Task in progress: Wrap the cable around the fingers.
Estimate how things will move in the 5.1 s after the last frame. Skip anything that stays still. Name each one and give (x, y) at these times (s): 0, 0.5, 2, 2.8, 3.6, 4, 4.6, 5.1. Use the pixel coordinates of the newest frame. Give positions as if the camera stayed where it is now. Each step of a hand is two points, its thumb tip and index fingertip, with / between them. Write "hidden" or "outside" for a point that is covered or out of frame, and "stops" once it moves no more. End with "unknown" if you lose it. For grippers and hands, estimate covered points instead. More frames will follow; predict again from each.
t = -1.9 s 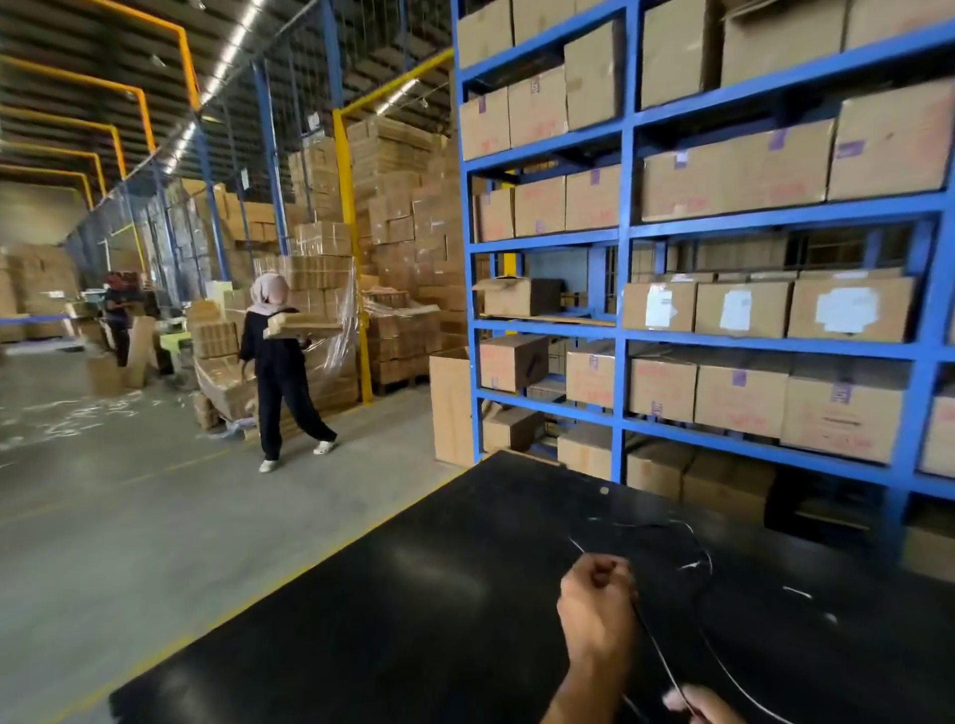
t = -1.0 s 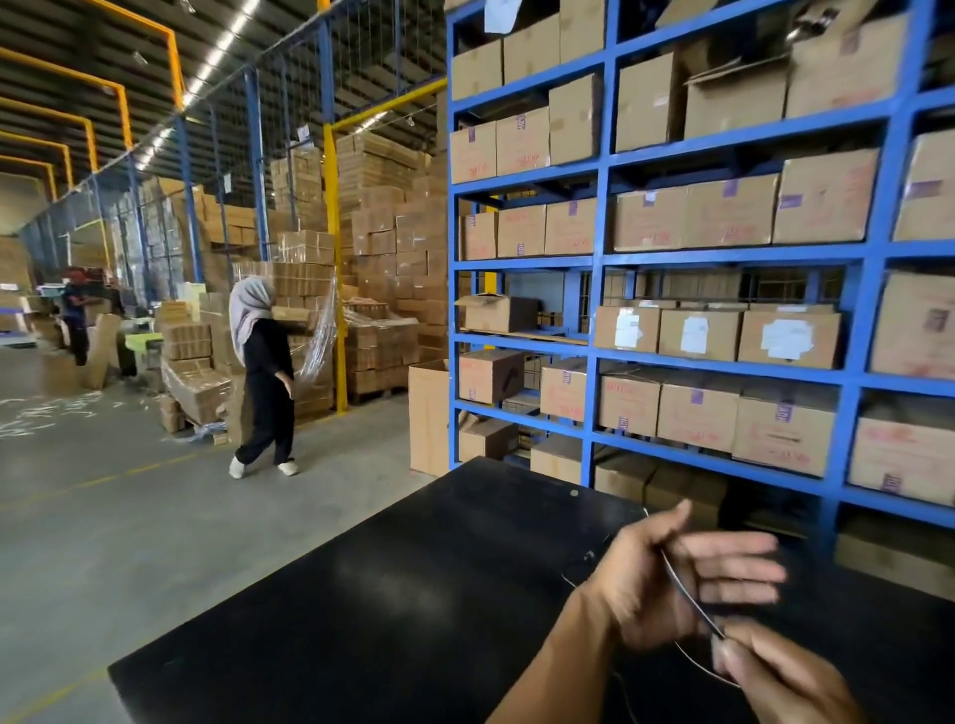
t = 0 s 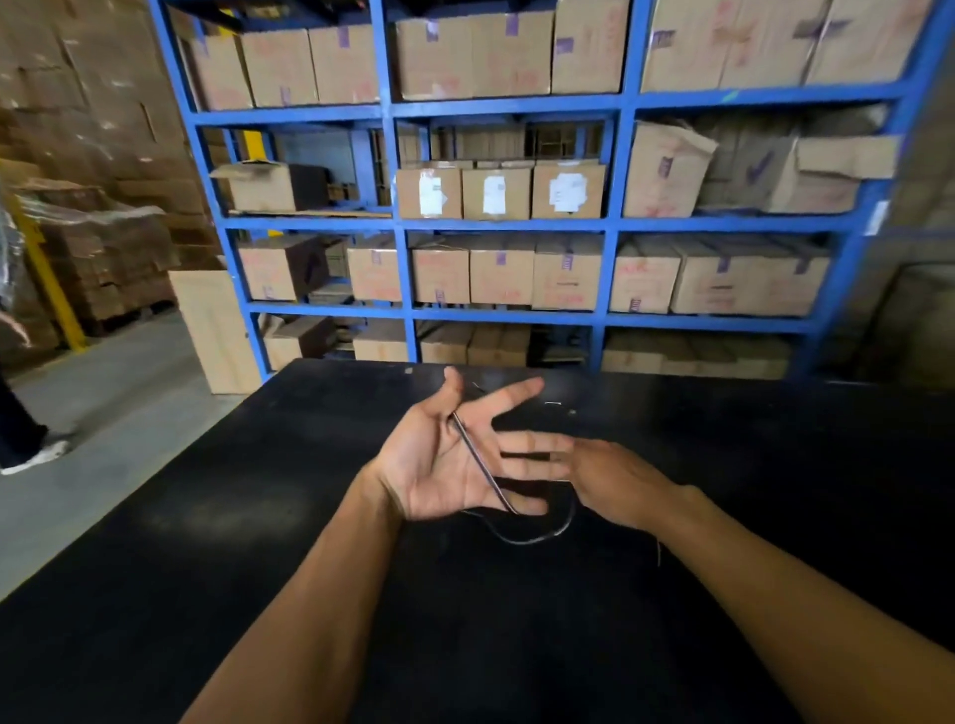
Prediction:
black cable: (500, 493) (591, 567) (643, 617) (585, 475) (571, 543) (538, 486) (547, 422) (574, 497)
left hand: (476, 369)/(560, 404) (586, 453)/(639, 497) (641, 509)/(707, 556) (536, 385)/(575, 402) (561, 434)/(627, 466) (506, 401)/(551, 424) (500, 341)/(550, 356) (555, 395)/(634, 426)
right hand: (566, 474)/(548, 476) (641, 451)/(654, 455) (692, 507)/(687, 512) (617, 517)/(616, 545) (607, 440)/(615, 442) (579, 413)/(602, 424) (564, 524)/(566, 557) (590, 447)/(599, 447)

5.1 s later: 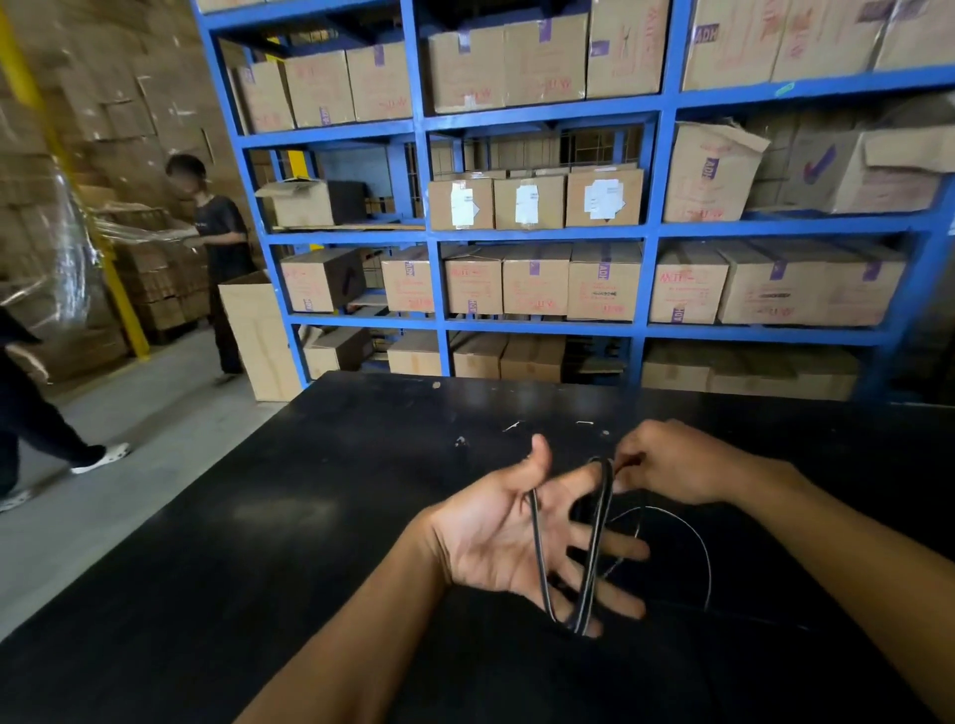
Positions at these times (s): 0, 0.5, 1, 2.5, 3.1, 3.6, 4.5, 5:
black cable: (585, 552) (577, 571) (560, 481) (560, 483) (582, 524) (606, 578) (583, 475) (635, 585)
left hand: (560, 438)/(654, 477) (555, 463)/(616, 496) (511, 406)/(556, 421) (513, 412)/(560, 428) (552, 426)/(630, 459) (584, 471)/(644, 507) (542, 399)/(613, 423) (614, 462)/(715, 512)
right hand: (609, 490)/(618, 491) (604, 445)/(612, 444) (591, 574)/(594, 613) (594, 517)/(598, 540) (629, 547)/(632, 559) (635, 450)/(650, 452) (604, 633)/(608, 643) (661, 475)/(654, 477)

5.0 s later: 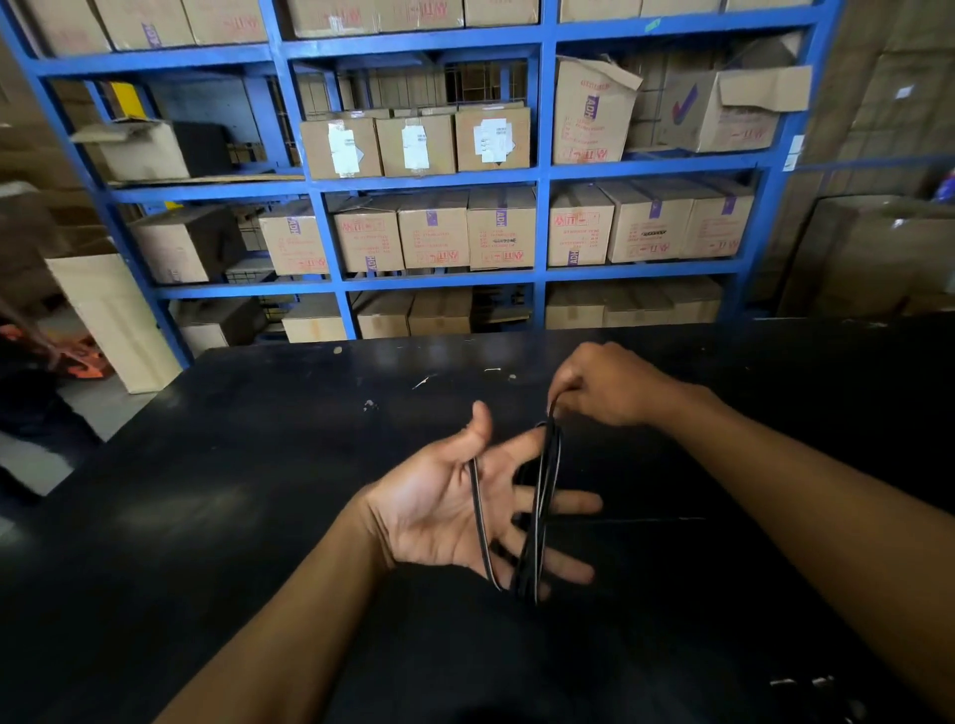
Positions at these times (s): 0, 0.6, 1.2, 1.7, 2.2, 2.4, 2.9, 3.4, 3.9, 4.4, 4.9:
black cable: (531, 515) (520, 527) (476, 430) (492, 458) (525, 542) (519, 537) (497, 454) (501, 427) stops
left hand: (498, 401)/(595, 434) (496, 425)/(564, 458) (417, 363)/(476, 377) (444, 361)/(522, 384) (501, 428)/(585, 463) (497, 432)/(567, 464) (447, 381)/(510, 400) (443, 365)/(496, 376) (448, 365)/(493, 378) (450, 361)/(497, 378) (458, 366)/(506, 381)
right hand: (552, 408)/(546, 410) (545, 397)/(552, 394) (508, 492)/(519, 513) (511, 550)/(524, 557) (558, 404)/(554, 401) (555, 392)/(553, 390) (521, 436)/(513, 437) (526, 473)/(522, 466) (528, 466)/(525, 458) (533, 466)/(532, 443) (521, 467)/(528, 459)

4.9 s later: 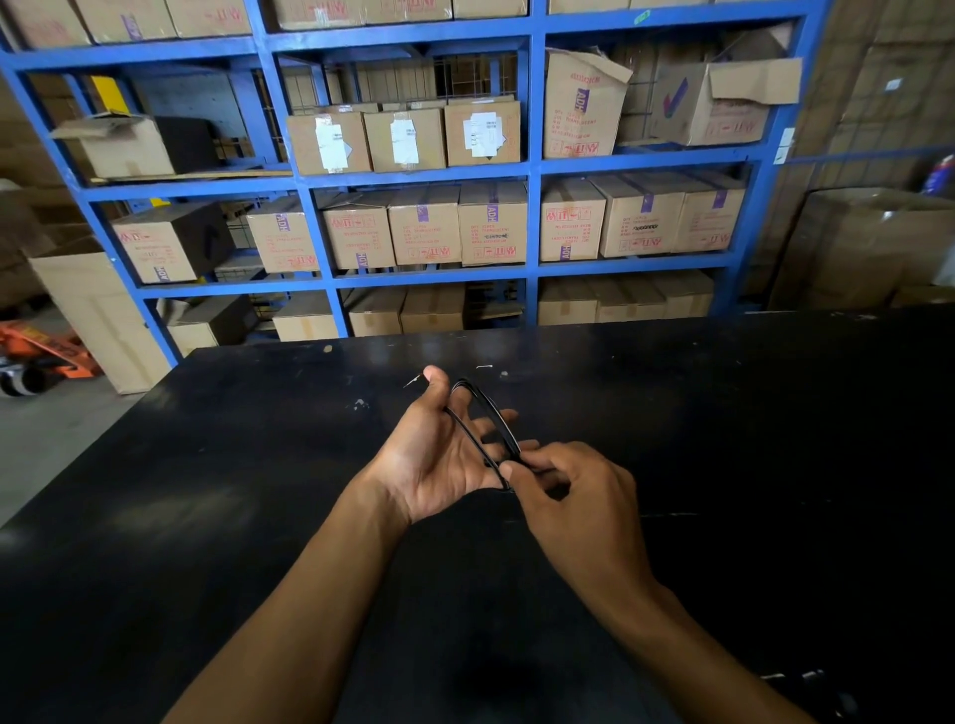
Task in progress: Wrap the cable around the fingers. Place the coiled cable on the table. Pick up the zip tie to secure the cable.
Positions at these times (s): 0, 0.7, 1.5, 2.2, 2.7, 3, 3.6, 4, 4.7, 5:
black cable: (492, 428) (512, 431) (506, 445) (515, 518) (552, 582) (600, 644) (705, 685) (716, 688) (697, 592) (685, 566)
black cable tie strap with metal buckle: (774, 682) (774, 682) (774, 682) (774, 682) hidden hidden hidden (802, 690) (792, 569) (751, 544)
left hand: (442, 366)/(492, 380) (467, 369)/(512, 382) (503, 412)/(533, 426) (533, 456)/(549, 500) (560, 531)/(565, 539) (608, 577)/(611, 597) (693, 611)/(690, 628) (689, 612)/(692, 631) (674, 533)/(674, 553) (665, 510)/(665, 531)
right hand: (506, 469)/(514, 461) (522, 472)/(523, 465) (519, 497)/(519, 488) (559, 476)/(540, 471) (581, 538)/(576, 556) (633, 600)/(625, 611) (737, 639)/(733, 661) (789, 718)/(803, 697) (753, 592)/(755, 573) (718, 558)/(714, 551)

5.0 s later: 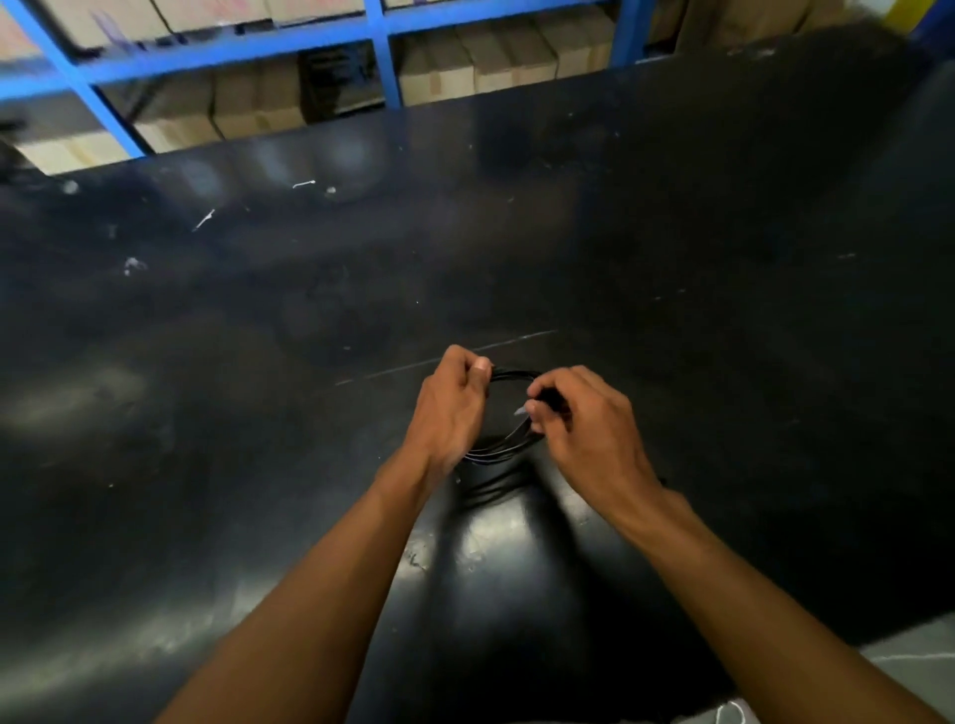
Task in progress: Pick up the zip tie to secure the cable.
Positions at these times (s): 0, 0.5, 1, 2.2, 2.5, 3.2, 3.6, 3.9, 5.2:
black cable: (500, 418) (494, 418) (503, 422) (509, 444) (516, 448) (533, 411) (500, 459) (525, 472) (538, 521)
black cable tie strap with metal buckle: (546, 403) (533, 388) (514, 367) (540, 387) (555, 380) (588, 406) (566, 485) (580, 540) (576, 598)
left hand: (482, 356)/(482, 380) (482, 353)/(484, 379) (490, 360)/(492, 377) (518, 385)/(519, 395) (524, 383)/(523, 394) (489, 370)/(497, 395) (480, 366)/(474, 410) (501, 394)/(512, 405) (523, 441)/(525, 467)
right hand: (534, 403)/(528, 398) (536, 394)/(532, 382) (539, 394)/(529, 380) (543, 396)/(538, 382) (543, 386)/(543, 396) (571, 358)/(576, 397) (533, 404)/(529, 393) (551, 422)/(546, 399) (664, 484)/(658, 478)

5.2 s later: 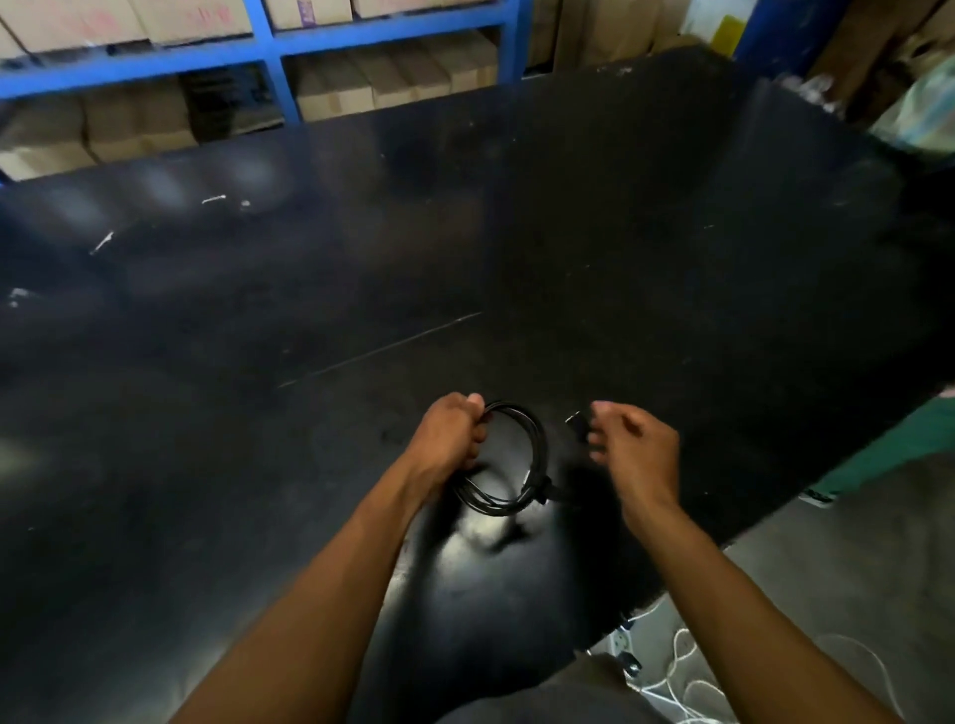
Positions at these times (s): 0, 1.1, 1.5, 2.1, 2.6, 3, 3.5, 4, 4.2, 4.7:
black cable: (500, 460) (499, 406) (503, 415) (500, 411) (497, 409) (501, 414) (502, 416) (505, 415) (512, 417) (517, 420)
black cable tie strap with metal buckle: (542, 490) (548, 457) (550, 444) (548, 441) (548, 436) (540, 450) (548, 445) (541, 447) (549, 447) (564, 451)
black cable tie strap with metal buckle: (579, 424) (527, 376) (532, 372) (530, 372) (522, 358) (509, 347) (514, 340) (514, 344) (519, 343) (523, 341)
left hand: (476, 395)/(482, 413) (474, 348)/(475, 362) (477, 358)/(484, 373) (481, 347)/(488, 366) (479, 344)/(491, 363) (487, 356)/(497, 366) (492, 346)/(509, 379) (497, 355)/(497, 386) (497, 353)/(494, 390) (486, 358)/(495, 373)
right hand: (598, 412)/(593, 406) (518, 389)/(514, 379) (517, 370)/(518, 365) (519, 372)/(517, 363) (519, 368)/(507, 355) (511, 346)/(505, 343) (505, 342)/(500, 339) (511, 355)/(509, 346) (513, 358)/(511, 337) (508, 338)/(512, 360)

